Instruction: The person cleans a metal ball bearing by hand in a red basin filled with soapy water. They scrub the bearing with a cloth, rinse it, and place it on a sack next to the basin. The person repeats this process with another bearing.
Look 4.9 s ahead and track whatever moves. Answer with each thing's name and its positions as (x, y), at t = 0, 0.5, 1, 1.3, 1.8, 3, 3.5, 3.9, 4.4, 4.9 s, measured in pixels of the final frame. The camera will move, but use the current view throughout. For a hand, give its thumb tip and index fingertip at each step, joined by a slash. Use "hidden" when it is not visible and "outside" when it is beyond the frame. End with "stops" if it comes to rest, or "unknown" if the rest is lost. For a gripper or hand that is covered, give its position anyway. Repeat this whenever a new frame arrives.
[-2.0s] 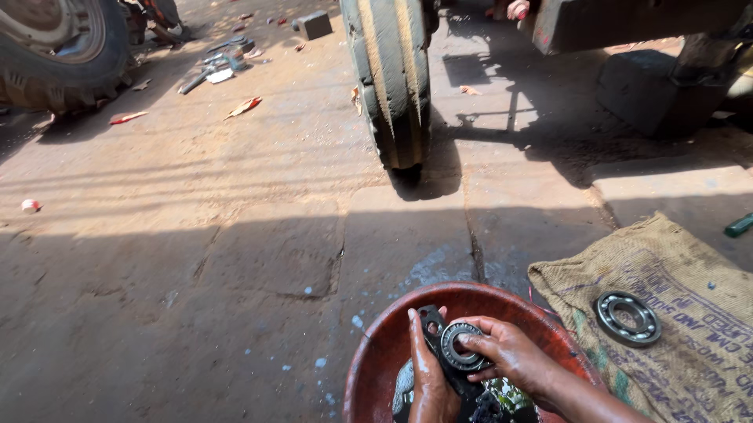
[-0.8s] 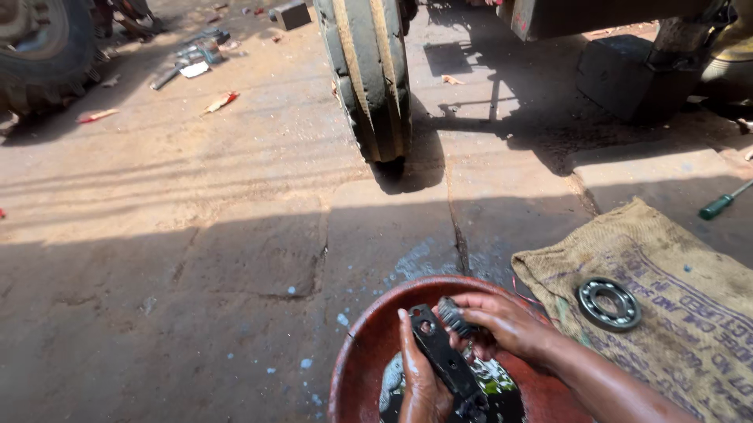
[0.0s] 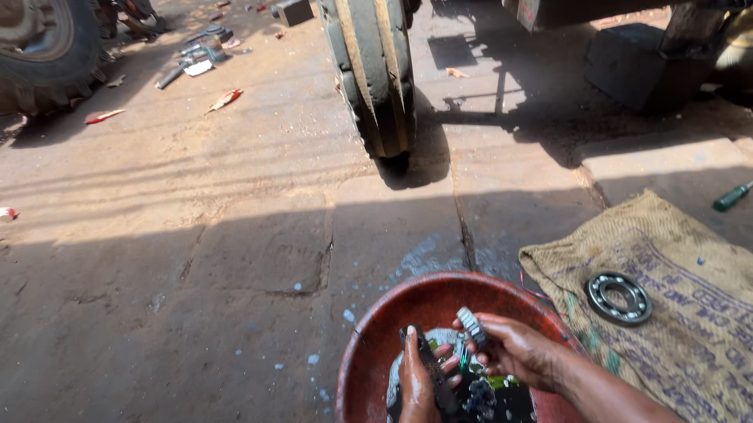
small tapered roller bearing: (472, 328) (517, 374) (505, 403) (484, 369) (432, 372) hidden hidden (457, 342) (442, 344) (436, 350)
flat dark metal plate with holes: (433, 374) (440, 362) (686, 377) (658, 352) stops
dark wet scrubbing cloth: (480, 398) (480, 398) (480, 398) (478, 399) (474, 399) (445, 359) (471, 338) (468, 330) (503, 359) (494, 348)
left hand: (408, 335)/(426, 340) (459, 362)/(429, 347) (730, 338)/(665, 283) (473, 326)/(443, 322) (417, 348)/(431, 353) (406, 327)/(448, 330) (453, 317)/(462, 322) (435, 317)/(469, 350) (424, 331)/(443, 329) (406, 332)/(444, 343)
right hand: (478, 323)/(458, 328) (513, 368)/(513, 365) (519, 342)/(523, 333) (481, 363)/(486, 351) outside/(476, 405) (442, 365)/(433, 345) (453, 327)/(455, 324) (465, 321)/(472, 324) (501, 357)/(502, 345) (484, 414)/(480, 386)

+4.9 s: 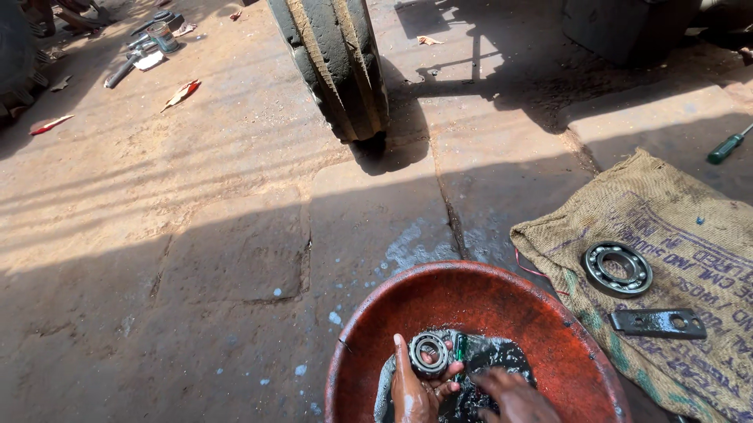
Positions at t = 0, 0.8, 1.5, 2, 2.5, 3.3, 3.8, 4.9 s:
small tapered roller bearing: (428, 354) (453, 365) (458, 378) (451, 380) (458, 380) (454, 382) (445, 381) (446, 377)
dark wet scrubbing cloth: (490, 346) (461, 334) (460, 341) (481, 360) hidden hidden hidden hidden
left hand: (394, 338)/(436, 345) (420, 354)/(450, 357) (426, 355)/(462, 363) (424, 365)/(452, 363) (439, 354)/(459, 370) (422, 344)/(464, 373) (418, 352)/(455, 373) (418, 348)/(455, 364)
right hand: (486, 410)/(480, 380) (430, 329)/(431, 325) (422, 308)/(449, 345) (460, 361)/(465, 364) (456, 413)/(443, 351) (476, 347)/(474, 373) (450, 408)/(444, 355) (486, 359)/(482, 379)

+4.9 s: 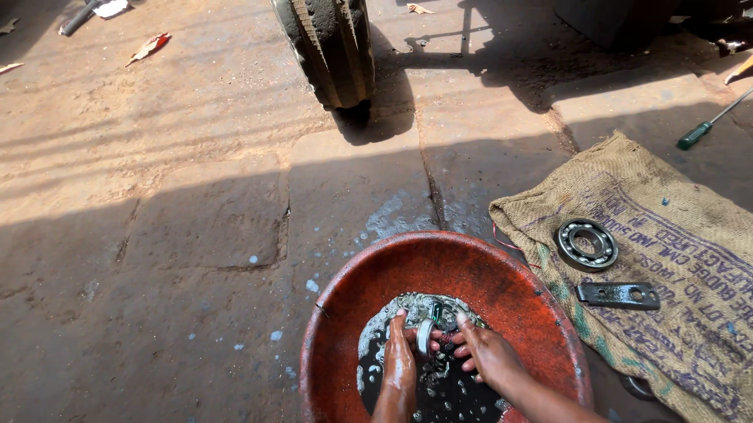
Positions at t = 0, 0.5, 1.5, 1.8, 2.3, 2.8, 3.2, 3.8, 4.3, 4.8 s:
small tapered roller bearing: (425, 337) (415, 343) (397, 344) (396, 352) (401, 330) (415, 343) (440, 318) (495, 384) (465, 349) (430, 309)
dark wet scrubbing cloth: hidden hidden (417, 350) (413, 360) (416, 332) (438, 368) (458, 324) (465, 349) (471, 371) (448, 325)
left hand: (399, 310)/(434, 326) (392, 322)/(419, 332) (375, 325)/(397, 327) (376, 326)/(412, 319) (387, 318)/(412, 317) (400, 320)/(422, 327) (453, 330)/(429, 318) (505, 410)/(483, 358) (419, 348)/(426, 361) (409, 288)/(428, 294)
right hand: (463, 322)/(458, 342) (473, 389)/(457, 355) (404, 353)/(406, 342) (404, 347)/(403, 344) (414, 330)/(416, 329) (425, 360)/(431, 350) (455, 339)/(453, 329) (484, 402)/(483, 362) (461, 349)/(458, 352) (456, 310)/(447, 287)

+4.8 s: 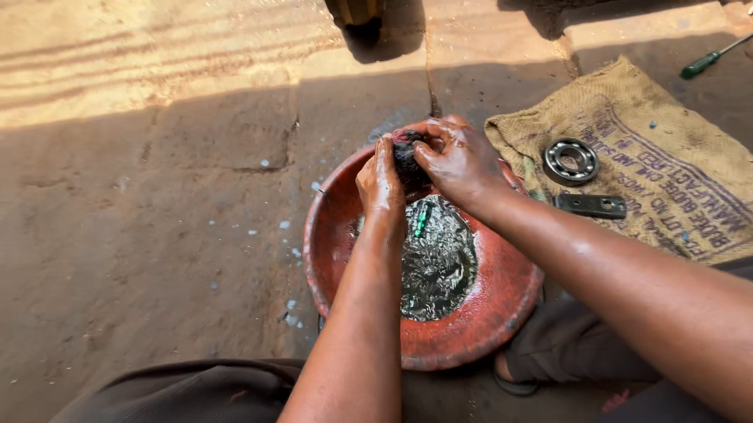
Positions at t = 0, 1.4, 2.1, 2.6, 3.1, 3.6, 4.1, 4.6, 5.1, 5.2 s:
small tapered roller bearing: (401, 156) (393, 161) (386, 143) (390, 174) (401, 173) (393, 164) (399, 168) (422, 160) (417, 167) (417, 166)
dark wet scrubbing cloth: (412, 162) (401, 150) (389, 143) (400, 179) (412, 184) (439, 235) hidden hidden hidden hidden
left hand: (384, 133)/(401, 148) (378, 127)/(393, 140) (366, 122)/(406, 148) (363, 150)/(401, 160) (380, 147)/(410, 162) (364, 146)/(394, 137) (378, 157)/(401, 158) (400, 161)/(405, 162) (399, 168)/(404, 162) (399, 167)/(403, 161)
right hand: (418, 148)/(414, 133) (386, 144)/(388, 141) (392, 146)/(387, 136) (401, 167)/(408, 171) (410, 172)/(414, 181) (449, 234)/(455, 234) (400, 188)/(409, 142) (441, 146)/(430, 152) (427, 159)/(422, 156) (430, 160)/(421, 155)

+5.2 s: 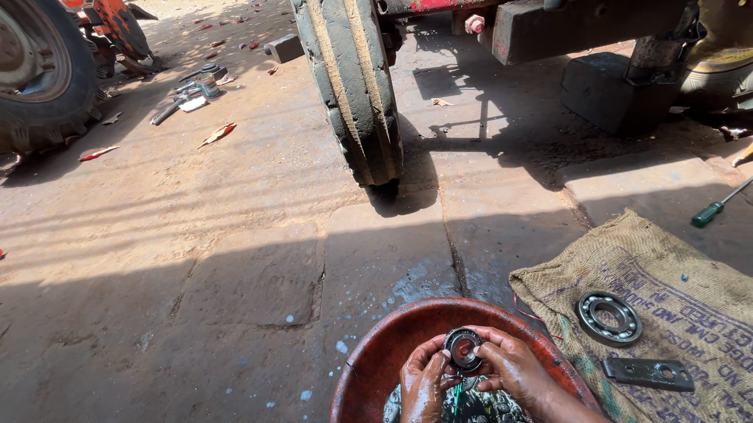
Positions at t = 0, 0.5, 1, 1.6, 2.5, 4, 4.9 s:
small tapered roller bearing: (464, 350) (467, 358) (464, 361) (438, 385) (445, 398) (436, 386) (444, 402)
dark wet scrubbing cloth: hidden outside outside outside (460, 383) (450, 380) (441, 382)
left hand: (444, 353)/(447, 342) (446, 357)/(451, 359) (440, 355)/(461, 364) (410, 361)/(437, 371) (429, 359)/(452, 382) (413, 367)/(441, 369) (410, 356)/(445, 377)
right hand: (478, 346)/(466, 336) (479, 348)/(465, 344) (471, 350)/(461, 348) outside (451, 383)/(454, 369) (440, 383)/(444, 372) (446, 390)/(443, 376)

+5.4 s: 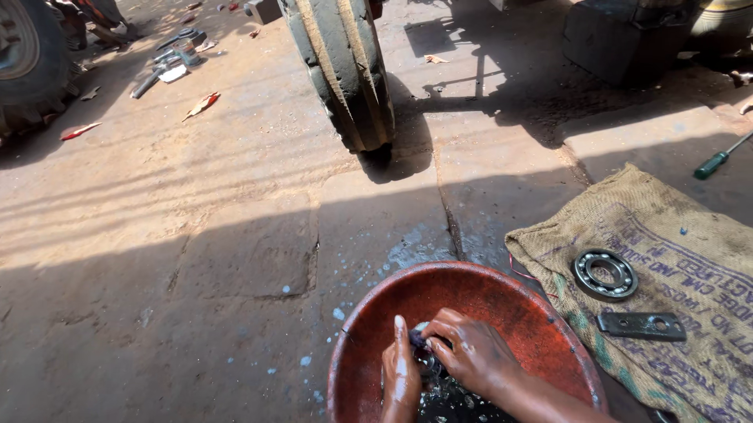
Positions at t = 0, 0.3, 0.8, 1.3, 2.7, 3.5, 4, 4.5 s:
small tapered roller bearing: (421, 351) (416, 329) (412, 347) (432, 340) (426, 329) (435, 345) (427, 347) (427, 342)
dark wet scrubbing cloth: (420, 340) (419, 320) (440, 351) hidden hidden hidden hidden hidden
left hand: (395, 324)/(427, 344) (397, 311)/(423, 329) (394, 323)/(403, 343) (406, 314)/(428, 324) (403, 300)/(401, 295) (412, 310)/(406, 303) (405, 307)/(399, 301) (399, 309)/(407, 300)
right hand: (429, 345)/(428, 336) (428, 345)/(428, 335) (431, 370)/(429, 318) (425, 361)/(429, 311) (425, 352)/(428, 301) (447, 329)/(453, 343) (436, 371)/(427, 318) (465, 321)/(447, 348)

